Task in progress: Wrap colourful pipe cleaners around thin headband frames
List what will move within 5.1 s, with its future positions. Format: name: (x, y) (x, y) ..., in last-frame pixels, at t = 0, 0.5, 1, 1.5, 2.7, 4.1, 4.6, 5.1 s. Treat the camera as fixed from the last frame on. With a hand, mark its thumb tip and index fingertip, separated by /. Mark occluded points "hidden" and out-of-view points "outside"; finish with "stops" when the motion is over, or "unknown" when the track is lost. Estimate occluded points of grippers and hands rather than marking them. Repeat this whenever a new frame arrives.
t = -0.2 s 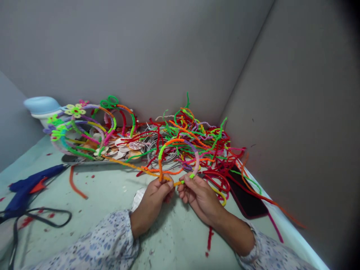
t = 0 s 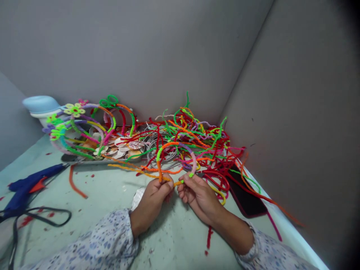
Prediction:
multicoloured wrapped headband: (177, 144) (174, 150) (181, 143) (180, 145) (182, 142) (183, 150) stops
yellow-orange pipe cleaner: (145, 173) (140, 177) (144, 169) (146, 169) (152, 169) (141, 177) (138, 197) (137, 198)
left hand: (173, 182)/(171, 193) (174, 184)/(173, 196) (174, 180)/(174, 187) (175, 180)/(174, 187) (174, 177)/(173, 181) (173, 181)/(178, 182) stops

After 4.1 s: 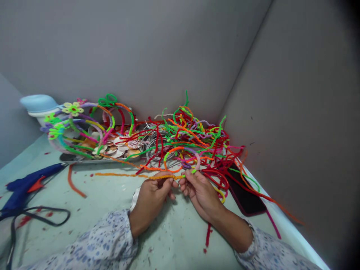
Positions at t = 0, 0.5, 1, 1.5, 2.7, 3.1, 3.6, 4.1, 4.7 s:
multicoloured wrapped headband: (182, 149) (181, 149) (181, 149) (180, 150) (192, 137) (194, 140) (193, 141) (189, 148) (187, 145)
yellow-orange pipe cleaner: (141, 176) (137, 196) (136, 197) (156, 216) (138, 195) (141, 182) (141, 181) stops
left hand: (173, 179)/(177, 181) (174, 182)/(178, 178) (173, 185)/(178, 180) (175, 187)/(178, 186) (176, 178)/(176, 177) (172, 174)/(172, 176) (171, 175)/(170, 179) (171, 174)/(168, 178) (173, 174)/(172, 175)
right hand: (188, 170)/(185, 177) (188, 170)/(185, 177) (188, 171)/(186, 177) (188, 171)/(186, 178) (188, 173)/(185, 173) (184, 177)/(181, 174) (183, 176)/(180, 173) stops

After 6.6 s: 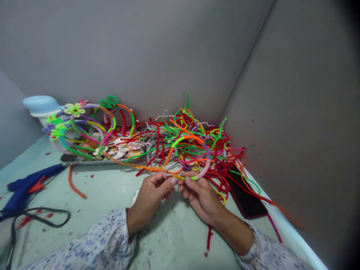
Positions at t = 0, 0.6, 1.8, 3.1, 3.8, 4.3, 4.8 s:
multicoloured wrapped headband: (195, 138) (191, 139) (183, 145) (179, 148) (177, 152) stops
yellow-orange pipe cleaner: (149, 169) (149, 168) (168, 170) (168, 169) (168, 170) stops

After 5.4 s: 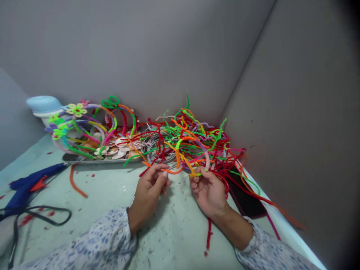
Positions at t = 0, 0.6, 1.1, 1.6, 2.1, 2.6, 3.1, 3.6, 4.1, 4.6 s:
multicoloured wrapped headband: (192, 139) (185, 140) (193, 138) (199, 138) (202, 136) (192, 141) (189, 139) (186, 139) stops
yellow-orange pipe cleaner: (187, 163) (169, 169) (174, 167) (178, 170) (167, 206) (158, 215) (157, 217) (152, 222) (150, 227) (149, 227)
left hand: (168, 173)/(170, 169) (174, 175)/(173, 173) (181, 184)/(175, 180) (184, 192)/(182, 187) (173, 192)/(187, 181) (177, 177)/(174, 183) (176, 179)/(175, 185) (174, 180)/(174, 188) (174, 182)/(174, 189) (175, 186)/(178, 186)
right hand: (201, 170)/(199, 172) (189, 175)/(187, 178) (190, 171)/(186, 173) (190, 170)/(187, 173) (193, 168)/(191, 171) (189, 173)/(185, 176) (188, 173)/(184, 177) stops

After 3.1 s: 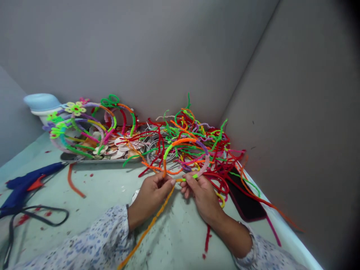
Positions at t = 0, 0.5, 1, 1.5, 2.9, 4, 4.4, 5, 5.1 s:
multicoloured wrapped headband: (189, 140) (186, 139) (184, 142) (185, 140) (178, 144) (178, 145) (175, 151) (173, 152) (172, 151)
yellow-orange pipe cleaner: (155, 219) (151, 224) (148, 230) (148, 230) (148, 235) (149, 238) (141, 242) stops
left hand: (176, 180)/(174, 186) (174, 181)/(173, 189) (174, 184)/(174, 190) (174, 188)/(177, 187) (175, 191)/(179, 190) (175, 190)/(181, 188) (174, 193)/(181, 186) (172, 195)/(181, 190) (171, 195)/(182, 190)
right hand: (188, 174)/(184, 178) (188, 174)/(185, 180) (190, 175)/(185, 180) (190, 175)/(186, 181) (190, 173)/(185, 180) (186, 177)/(184, 188) stops

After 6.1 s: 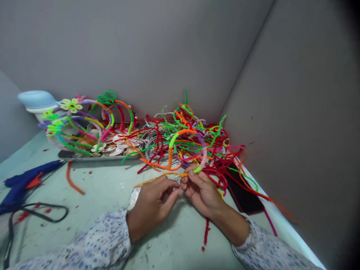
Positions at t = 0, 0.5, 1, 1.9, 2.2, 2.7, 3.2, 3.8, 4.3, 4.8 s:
multicoloured wrapped headband: (189, 131) (187, 133) (181, 136) (179, 139) (179, 141) (178, 145) (178, 147) (176, 149) (176, 150) (180, 149)
yellow-orange pipe cleaner: (160, 176) (155, 169) (153, 165) (156, 164) (158, 164) (164, 166) (167, 168) (168, 169) (171, 168) (156, 193)
left hand: (178, 191)/(180, 190) (174, 183)/(175, 182) (172, 183)/(174, 183) (173, 182)/(174, 182) (172, 181)/(174, 181) (173, 182)/(174, 181) (172, 182)/(175, 182) (172, 183)/(176, 184) (172, 186)/(179, 190) (167, 179)/(172, 180)
right hand: (189, 171)/(188, 172) (186, 174)/(184, 177) (183, 174)/(182, 186) (184, 173)/(182, 184) (183, 172)/(182, 184) (183, 171)/(182, 185) (184, 171)/(182, 186) (185, 171)/(183, 185) (185, 171)/(184, 182) (186, 170)/(185, 179)

